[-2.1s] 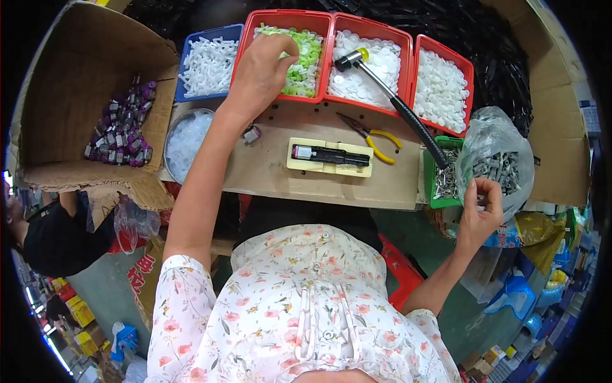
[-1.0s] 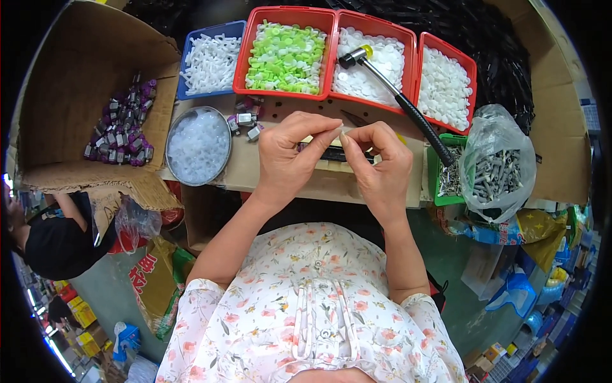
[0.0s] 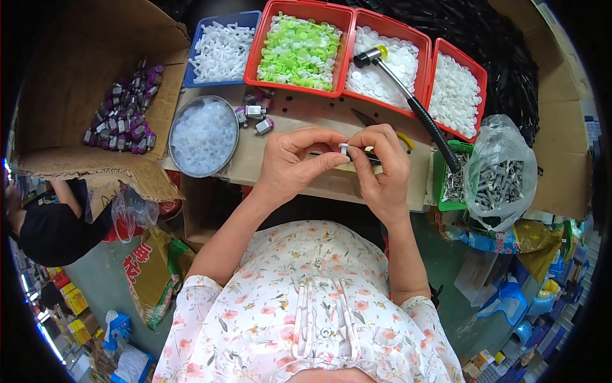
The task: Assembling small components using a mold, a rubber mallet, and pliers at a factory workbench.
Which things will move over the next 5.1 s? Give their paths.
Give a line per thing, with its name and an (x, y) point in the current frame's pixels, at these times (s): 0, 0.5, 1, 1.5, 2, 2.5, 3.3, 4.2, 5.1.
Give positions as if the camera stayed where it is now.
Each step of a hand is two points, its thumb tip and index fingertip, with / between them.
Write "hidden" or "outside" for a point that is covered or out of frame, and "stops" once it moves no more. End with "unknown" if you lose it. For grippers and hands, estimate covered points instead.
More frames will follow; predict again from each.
small white plastic gear: (344, 149) (331, 150) (329, 149) (332, 149) (332, 149) (332, 149) hidden hidden hidden
small white plastic gear: hidden hidden hidden hidden hidden hidden (385, 146) (373, 151) (361, 154)
left hand: (341, 164)/(341, 139) (320, 169)/(323, 150) (328, 176)/(334, 156) (331, 170)/(334, 154) (372, 78)/(370, 76) (377, 78)/(373, 74) (385, 139)/(386, 135) (366, 147)/(374, 139) (362, 168)/(365, 141)
right hand: (351, 149)/(355, 143) (340, 153)/(341, 145) (345, 150)/(343, 143) (395, 153)/(397, 146) (454, 182)/(458, 177) (450, 176)/(453, 174) (396, 155)/(400, 148) (383, 151)/(382, 145) (370, 158)/(373, 151)

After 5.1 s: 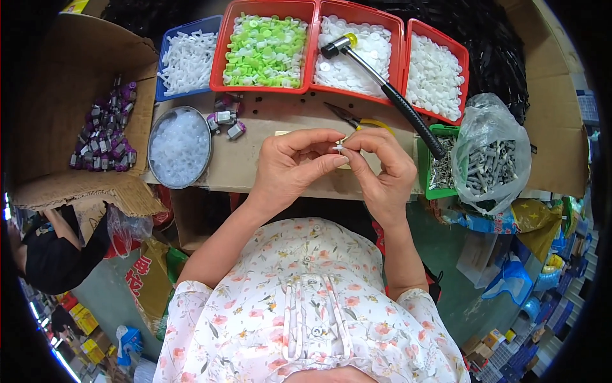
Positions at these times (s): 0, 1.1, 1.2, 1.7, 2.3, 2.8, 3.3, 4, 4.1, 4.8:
small white plastic gear: (339, 147) (317, 150) (317, 149) (318, 146) (316, 147) (311, 147) (306, 148) hidden hidden hidden
small off-white plastic gear: hidden hidden hidden hidden hidden hidden hidden (384, 129) (378, 135) (370, 138)
left hand: (338, 164)/(339, 135) (307, 174)/(312, 161) (305, 174)/(311, 161) (306, 170)/(310, 158) (306, 172)/(311, 160) (374, 124)/(373, 116) (415, 75)/(417, 74) (388, 120)/(383, 126) (379, 123)/(374, 130) (369, 131)/(368, 133)
right hand: (345, 152)/(348, 145) (324, 155)/(324, 148) (323, 155)/(323, 149) (325, 155)/(323, 145) (341, 158)/(332, 143) (440, 161)/(444, 157) (449, 163)/(452, 159) (403, 143)/(409, 135) (389, 143)/(395, 135) (374, 149)/(380, 140)

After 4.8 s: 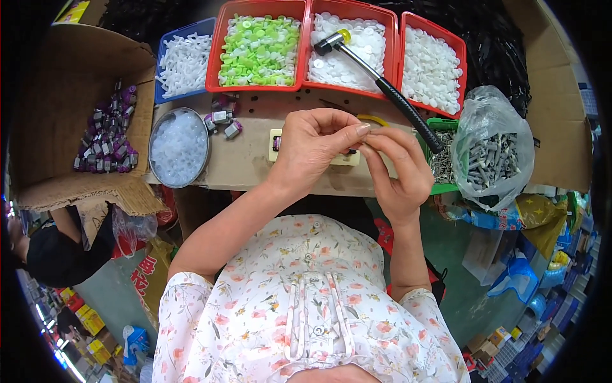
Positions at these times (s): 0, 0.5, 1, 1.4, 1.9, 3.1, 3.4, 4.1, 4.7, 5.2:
small off-white plastic gear: (364, 133) (357, 142) (346, 148) (347, 144) (332, 140) (328, 144) (328, 146) (312, 148) stops
left hand: (363, 127)/(363, 128) (355, 152)/(357, 131) (337, 151)/(350, 134) (339, 149)/(346, 109) (330, 145)/(328, 100) (330, 160)/(333, 134) (329, 163)/(330, 134) (311, 173)/(314, 157) (312, 168)/(317, 153) (312, 169)/(317, 155)
right hand: (369, 145)/(374, 135) (363, 143)/(366, 138) (361, 146)/(357, 138) (352, 151)/(352, 133) (344, 151)/(347, 138) (338, 153)/(339, 142) (337, 154)/(338, 144) (328, 153)/(327, 145) (328, 151)/(327, 137) (331, 153)/(324, 141)

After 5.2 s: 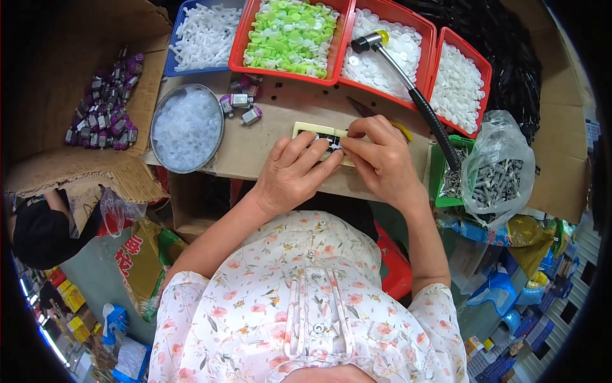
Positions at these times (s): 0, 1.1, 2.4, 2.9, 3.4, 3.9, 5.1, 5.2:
left hand: (327, 166)/(336, 154) (324, 163)/(332, 153) (308, 160)/(318, 149) (260, 122)/(265, 106) (199, 56)/(199, 44) (226, 22)/(233, 13) (201, 115)/(197, 109) (198, 115)/(193, 109)
right hand: (351, 154)/(347, 142) (486, 185)/(489, 178) (394, 140)/(393, 117) (488, 170)/(497, 162) (501, 172)/(506, 164) (507, 176)/(511, 171) (462, 151)/(467, 136) (457, 152)/(461, 136)

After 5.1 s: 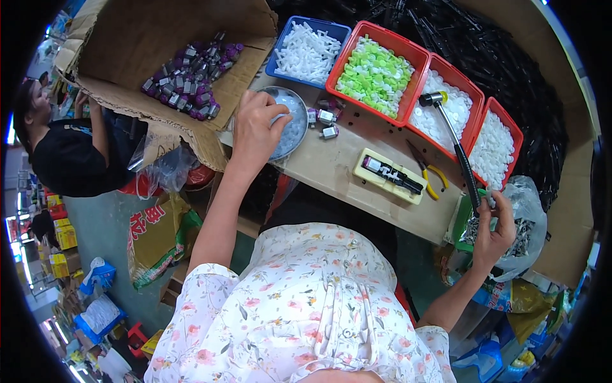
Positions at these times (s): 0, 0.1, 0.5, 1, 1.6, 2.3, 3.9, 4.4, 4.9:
gray plastic shaft piece: (488, 197) (483, 196) (452, 185) (386, 174) (388, 179) (395, 184) (404, 185) stops
white plastic connecting rod: hidden hidden (285, 110) (360, 147) (371, 166) (382, 174) (389, 176) (387, 177) (384, 174)
left hand: (286, 117)/(284, 111) (283, 116)/(282, 110) (281, 116)/(279, 108) (362, 161)/(363, 151) (373, 175)/(373, 167) (382, 174)/(385, 166) (380, 191)/(390, 180) (374, 192)/(388, 180) (381, 189)/(393, 179)
right hand: (486, 202)/(492, 190) (481, 202)/(488, 189) (452, 194)/(456, 179) (399, 187)/(401, 171) (400, 189)/(403, 174) (400, 200)/(410, 181) (415, 202)/(422, 185) (414, 202)/(422, 187) (441, 193)/(446, 179)

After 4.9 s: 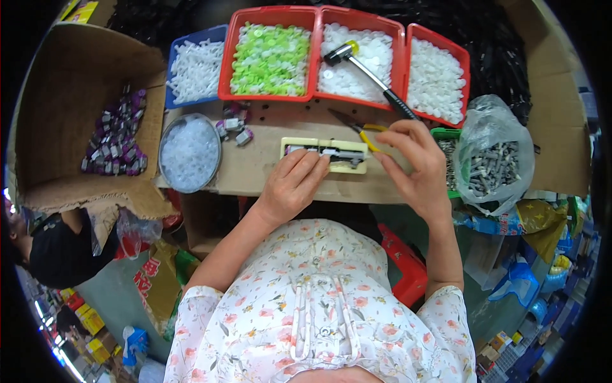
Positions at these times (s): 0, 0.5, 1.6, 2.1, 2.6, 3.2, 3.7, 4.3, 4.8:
rubber mallet with black handle: (387, 91) (387, 91) (387, 91) (387, 91) (387, 91) (387, 91) (415, 104) (401, 187) (396, 189)
black plastic housing cover: hidden (427, 15) (326, 131) (324, 153) stops
left hand: (321, 171)/(326, 157) (316, 175)/(325, 163) (285, 122)/(283, 111) (265, 142)/(260, 123) (272, 150)/(270, 132) (319, 172)/(328, 158) (317, 173)/(330, 156) (323, 172)/(329, 155) (324, 178)/(332, 156)
right hand: (385, 152)/(384, 135) (421, 15)/(429, 7) (346, 153)/(345, 120) (343, 165)/(344, 145) (337, 164)/(335, 144) (359, 147)/(355, 126) (419, 135)/(428, 113) (412, 197)/(404, 172) (406, 199)/(398, 174)

